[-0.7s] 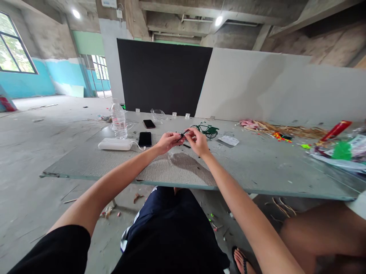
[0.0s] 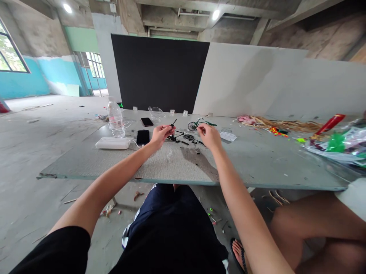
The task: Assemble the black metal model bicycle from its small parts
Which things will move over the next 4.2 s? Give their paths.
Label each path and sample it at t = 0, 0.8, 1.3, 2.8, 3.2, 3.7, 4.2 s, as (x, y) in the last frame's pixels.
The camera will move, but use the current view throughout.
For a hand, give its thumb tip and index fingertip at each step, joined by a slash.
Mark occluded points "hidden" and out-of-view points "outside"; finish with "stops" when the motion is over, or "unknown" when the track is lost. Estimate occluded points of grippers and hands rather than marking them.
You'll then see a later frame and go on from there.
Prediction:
small black screwdriver: (185, 142) (185, 142) (185, 142) (195, 139) (197, 142) (198, 143) (199, 144)
right hand: (198, 129)/(196, 130) (192, 146)/(193, 146) (191, 147)/(192, 148) (193, 136)/(191, 138) (196, 139)/(195, 142) (197, 147)/(195, 147) (199, 149)/(195, 149)

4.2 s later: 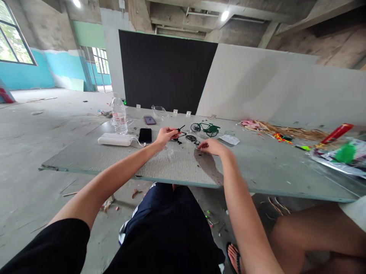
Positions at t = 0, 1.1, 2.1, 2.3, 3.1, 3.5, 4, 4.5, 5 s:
small black screwdriver: (202, 145) (201, 146) (201, 146) (201, 146) (200, 146) (199, 146) (198, 145) (194, 139) (192, 137)
right hand: (201, 150)/(198, 150) (199, 150)/(195, 150) (199, 150)/(195, 149) (198, 151)/(194, 150) (196, 151)/(194, 149) (197, 150)/(194, 149) (197, 148)/(193, 149) (190, 138)/(185, 137) (187, 136)/(183, 135)

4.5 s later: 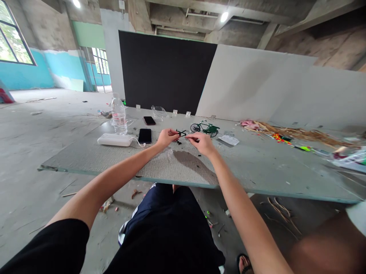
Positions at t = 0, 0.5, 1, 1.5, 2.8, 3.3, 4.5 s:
right hand: (189, 139)/(185, 138) (186, 137)/(182, 136) (186, 136)/(182, 134) (184, 134)/(182, 134) stops

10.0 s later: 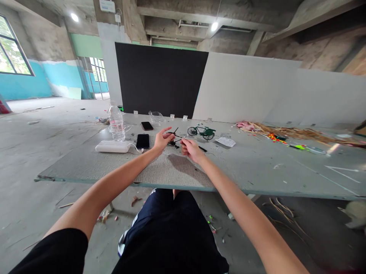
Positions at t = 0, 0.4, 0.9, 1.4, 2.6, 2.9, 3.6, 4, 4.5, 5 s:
black model bicycle front fork with fender: (173, 133) (178, 138) (180, 137) (181, 137) (179, 137) (179, 137) (178, 137) (162, 126) (168, 130) (170, 132)
small black screwdriver: (182, 140) (187, 141) (188, 140) (189, 140) (188, 140) (189, 140) (189, 140) (186, 146) (183, 154) (183, 154)
left hand: (176, 135)/(173, 129) (180, 140)/(178, 136) (180, 140)/(178, 137) (180, 140)/(179, 137) (180, 139)/(178, 137) (173, 132)/(174, 134) (180, 139)/(178, 138) (162, 126)/(161, 127) (167, 129)/(166, 130) (171, 131)/(169, 133)
right hand: (180, 137)/(182, 143) (179, 140)/(189, 142) (182, 139)/(190, 141) (182, 138)/(192, 140) (182, 138)/(191, 141) (182, 139)/(192, 140) (181, 138)/(190, 141) (183, 143)/(183, 147) (188, 140)/(188, 139) (186, 144)/(188, 135)

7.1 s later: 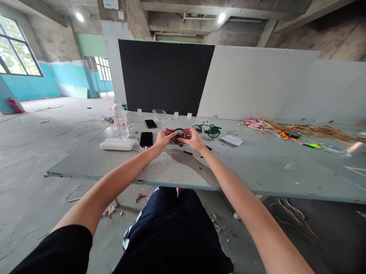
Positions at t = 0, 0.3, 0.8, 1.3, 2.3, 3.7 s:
black model bicycle front fork with fender: (177, 132) (177, 132) (177, 131) (175, 129) (175, 130) (184, 139)
black spoked model bicycle wheel: (180, 135) (180, 136) (180, 135) (178, 134) (178, 135) (187, 146)
left hand: (178, 132)/(175, 131) (178, 132)/(175, 131) (178, 131)/(174, 131) (176, 130)/(173, 129) (177, 130)/(173, 130) (186, 143)/(186, 138)
right hand: (178, 139)/(184, 132) (178, 139)/(184, 132) (180, 135)/(184, 132) (195, 144)/(196, 145) (189, 137)/(189, 139) (191, 148)/(190, 148)

